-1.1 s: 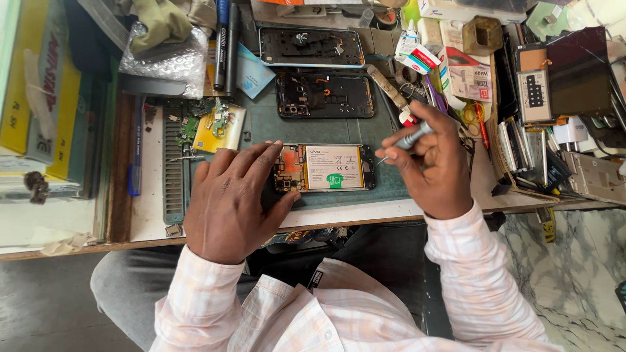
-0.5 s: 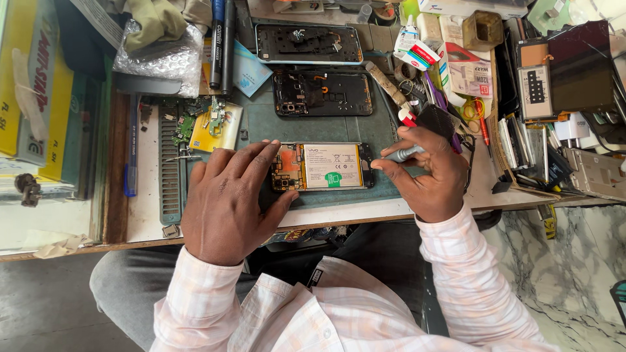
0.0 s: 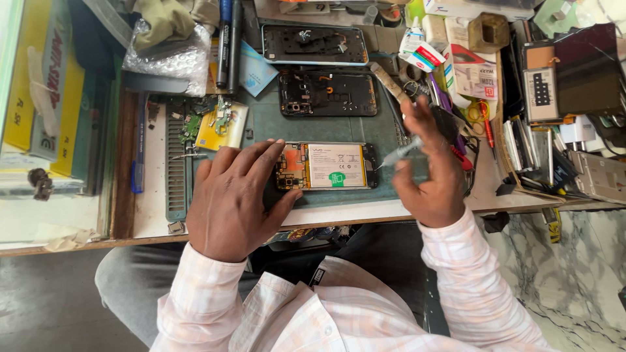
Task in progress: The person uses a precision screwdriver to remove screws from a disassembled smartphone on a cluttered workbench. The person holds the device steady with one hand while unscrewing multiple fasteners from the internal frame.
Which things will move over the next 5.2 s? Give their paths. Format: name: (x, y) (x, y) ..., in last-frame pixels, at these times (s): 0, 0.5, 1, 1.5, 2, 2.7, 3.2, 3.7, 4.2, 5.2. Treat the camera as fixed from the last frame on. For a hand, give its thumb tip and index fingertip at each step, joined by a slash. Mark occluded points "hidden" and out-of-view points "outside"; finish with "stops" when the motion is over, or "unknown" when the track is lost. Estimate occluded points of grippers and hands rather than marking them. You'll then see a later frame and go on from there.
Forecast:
gray precision screwdriver: (399, 154) (402, 154) (403, 153) (402, 153) (400, 153) (406, 149) (407, 149) (405, 80) (387, 66) (398, 124)
right hand: (399, 158)/(408, 118) (412, 154)/(416, 118) (412, 154)/(418, 116) (409, 157)/(414, 118) (409, 156)/(412, 117) (394, 161)/(416, 114) (401, 156)/(431, 105) (390, 86)/(398, 69) (379, 63)/(380, 61) (382, 131)/(405, 92)

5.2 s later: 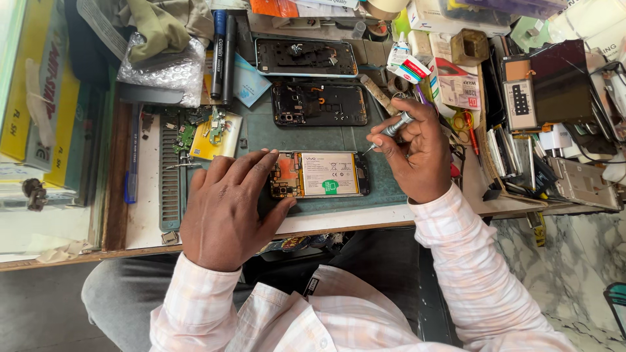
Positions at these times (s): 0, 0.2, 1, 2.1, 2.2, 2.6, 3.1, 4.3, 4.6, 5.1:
gray precision screwdriver: (388, 132) (389, 134) (388, 135) (387, 136) (388, 133) (389, 135) (390, 133) (384, 79) (382, 76) (384, 122)
right hand: (374, 139)/(394, 102) (372, 140)/(395, 106) (380, 140)/(389, 99) (397, 138)/(394, 97) (399, 138)/(394, 95) (397, 138)/(397, 95) (384, 139)/(394, 92) (370, 83)/(375, 74) (369, 78)/(373, 71) (372, 131)/(399, 77)

